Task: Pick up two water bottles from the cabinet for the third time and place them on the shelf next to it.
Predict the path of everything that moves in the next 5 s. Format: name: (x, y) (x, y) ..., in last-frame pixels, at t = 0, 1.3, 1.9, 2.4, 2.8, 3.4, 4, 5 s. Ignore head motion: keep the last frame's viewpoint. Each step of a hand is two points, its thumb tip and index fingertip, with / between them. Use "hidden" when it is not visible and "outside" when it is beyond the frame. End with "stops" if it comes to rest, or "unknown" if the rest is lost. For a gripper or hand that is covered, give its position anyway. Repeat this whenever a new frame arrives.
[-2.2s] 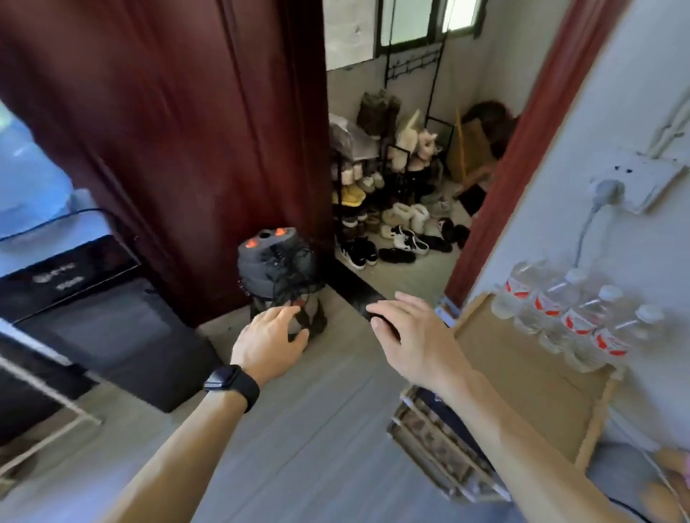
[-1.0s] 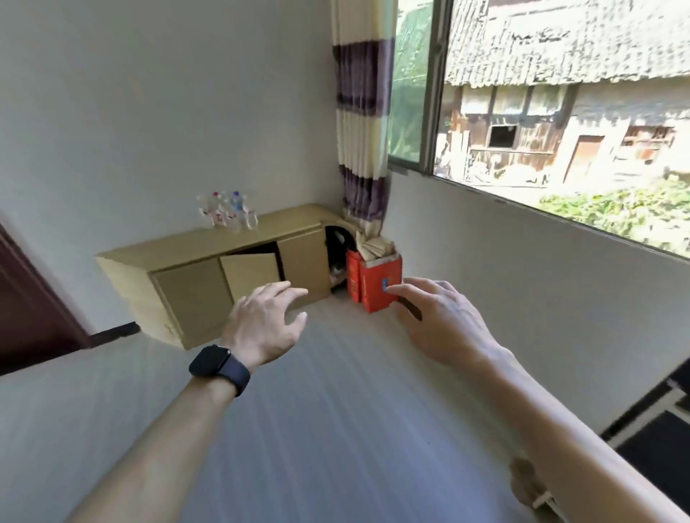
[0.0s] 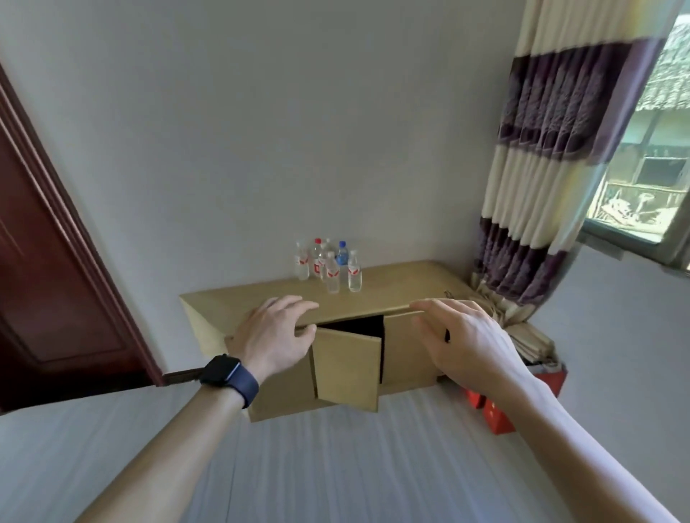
clear water bottle with white cap and red label: (332, 274) (332, 274) (332, 274) (331, 274) (332, 276) (325, 281) (374, 283) outside
clear water bottle with white cap and red label: (354, 273) (354, 273) (354, 273) (355, 273) (355, 276) (355, 282) (392, 309) outside
left hand: (312, 323)/(317, 302) (317, 271)/(319, 270) (324, 263)/(319, 260) (333, 261)/(332, 255) (336, 260)/(333, 259) (328, 263)/(325, 262) (376, 268)/(379, 265) outside
right hand: (421, 317)/(411, 303) (361, 260)/(359, 261) (354, 255)/(359, 253) (347, 260)/(351, 256) (342, 261)/(352, 259) (344, 263)/(358, 263) (381, 281)/(396, 289) outside

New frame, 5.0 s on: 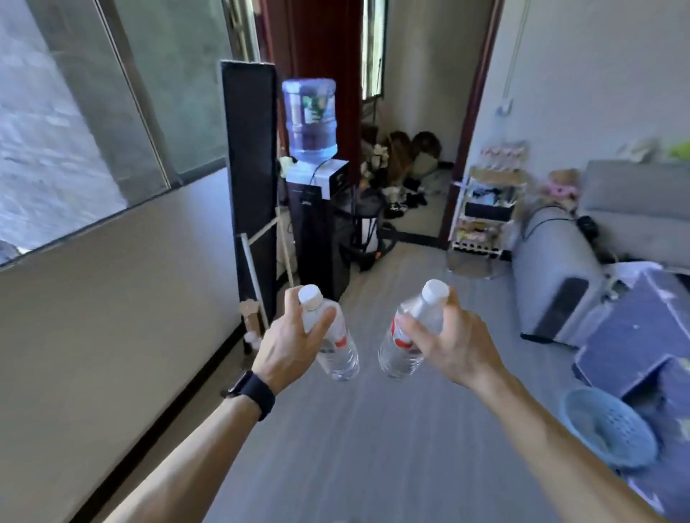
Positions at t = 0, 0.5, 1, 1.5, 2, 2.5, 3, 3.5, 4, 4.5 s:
clear water bottle with white cap and red label: (330, 335) (370, 229) (397, 213) (442, 184) (468, 172) (485, 172) (492, 163) (483, 158) stops
clear water bottle with white cap and red label: (412, 330) (455, 237) (473, 217) (503, 188) (517, 174) (531, 170) (529, 165) (512, 156) (495, 151) (495, 154)
left hand: (331, 311)/(309, 300) (374, 201)/(365, 195) (409, 185)/(401, 184) (454, 161)/(446, 161) (478, 154)/(473, 152) (495, 154)/(492, 153) (501, 148)/(496, 147) (488, 143)/(484, 142) stops
right hand: (402, 315)/(430, 301) (446, 216)/(472, 216) (468, 198)/(490, 197) (500, 172)/(518, 171) (514, 157)/(529, 159) (529, 154)/(540, 158) (528, 151)/(536, 151) (510, 144)/(514, 141) (493, 139)/(494, 139) (492, 145)/(496, 141)

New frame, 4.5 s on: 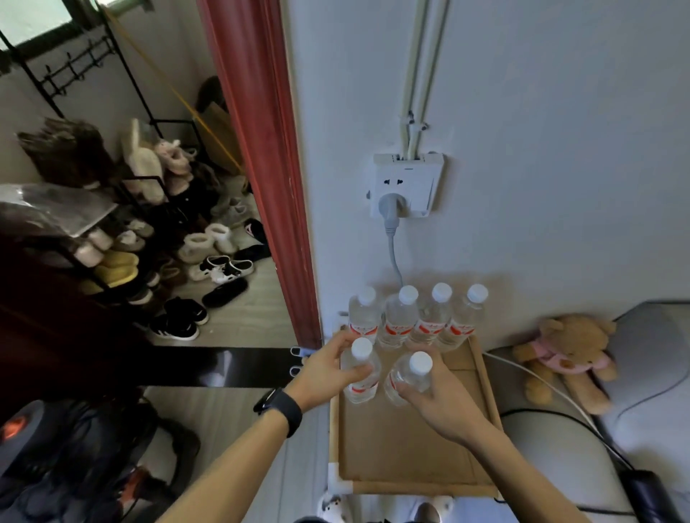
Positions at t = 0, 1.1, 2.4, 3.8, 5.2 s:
clear water bottle with white cap and red label: (361, 371) (365, 350) stops
clear water bottle with white cap and red label: (409, 378) (404, 353) (402, 349) stops
left hand: (372, 368)/(366, 344) (382, 364)/(360, 329) (383, 363)/(358, 328) (387, 364)/(365, 316) (385, 369)/(360, 303)
right hand: (396, 380)/(405, 347) (391, 361)/(398, 325) (391, 361)/(406, 323) stops

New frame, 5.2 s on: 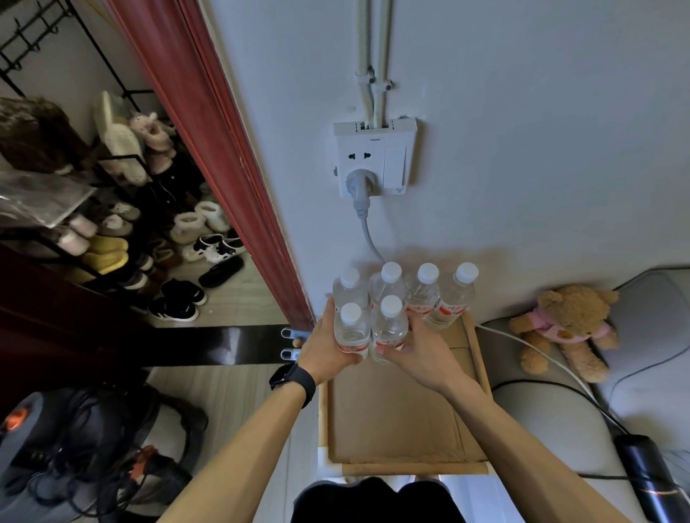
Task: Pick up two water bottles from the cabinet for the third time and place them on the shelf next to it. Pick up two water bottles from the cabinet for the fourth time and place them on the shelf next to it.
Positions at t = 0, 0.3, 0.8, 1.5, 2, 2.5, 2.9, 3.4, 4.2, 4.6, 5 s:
left hand: (369, 356)/(341, 288) (361, 361)/(342, 295) (368, 349)/(322, 283) (369, 340)/(344, 270) (372, 337)/(337, 271) (369, 344)/(332, 278) (358, 357)/(321, 297) (342, 425)/(332, 409) outside unknown
right hand: (374, 347)/(389, 311) (375, 348)/(391, 308) (373, 341)/(406, 300) (383, 271)/(390, 274) (389, 284)/(389, 259) (392, 288)/(391, 264) (408, 305)/(409, 282) (443, 431)/(432, 428) outside unknown

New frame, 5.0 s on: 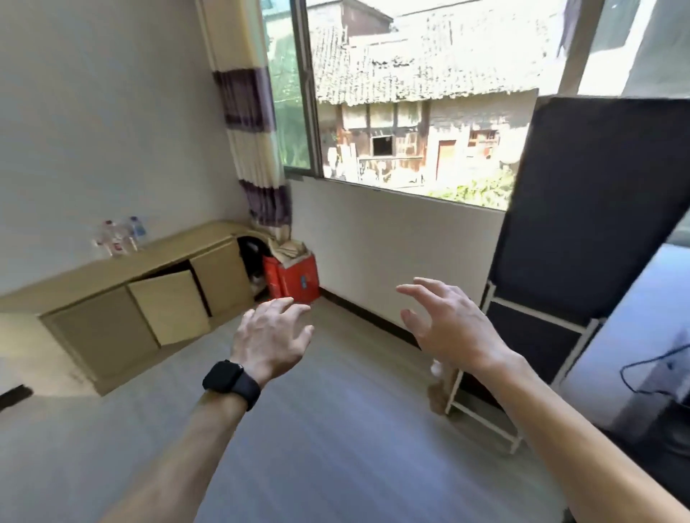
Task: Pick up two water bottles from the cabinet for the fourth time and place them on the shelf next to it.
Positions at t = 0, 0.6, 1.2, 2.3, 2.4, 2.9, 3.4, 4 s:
left hand: (311, 326)/(307, 306) (123, 256)/(116, 245) (29, 237)/(24, 230) (51, 208)/(49, 205) (55, 211)/(53, 209) (68, 221)/(68, 219) (88, 226)/(90, 220) (104, 229)/(103, 229)
right hand: (402, 309)/(398, 284) (186, 227)/(180, 215) (97, 213)/(95, 206) (96, 196)/(91, 193) (97, 200)/(93, 197) (106, 218)/(106, 216) (108, 222)/(111, 218) (107, 229)/(112, 226)

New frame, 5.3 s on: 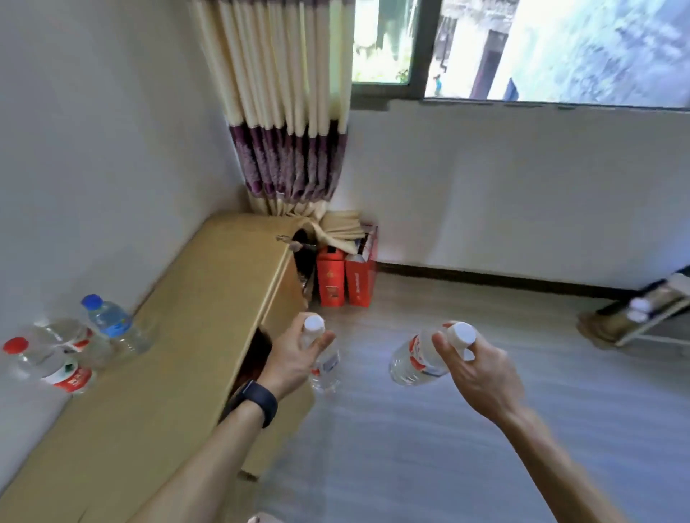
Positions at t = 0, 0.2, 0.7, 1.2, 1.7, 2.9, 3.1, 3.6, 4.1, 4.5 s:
clear water bottle with white cap and red label: (321, 354) (457, 355) outside outside outside outside outside hidden hidden hidden
clear water bottle with white cap and red label: (429, 355) (569, 387) outside outside outside hidden hidden hidden hidden hidden
left hand: (332, 330)/(321, 327) (480, 325)/(460, 319) outside outside outside unknown
right hand: (439, 335)/(441, 333) (616, 370)/(601, 373) outside outside outside unknown

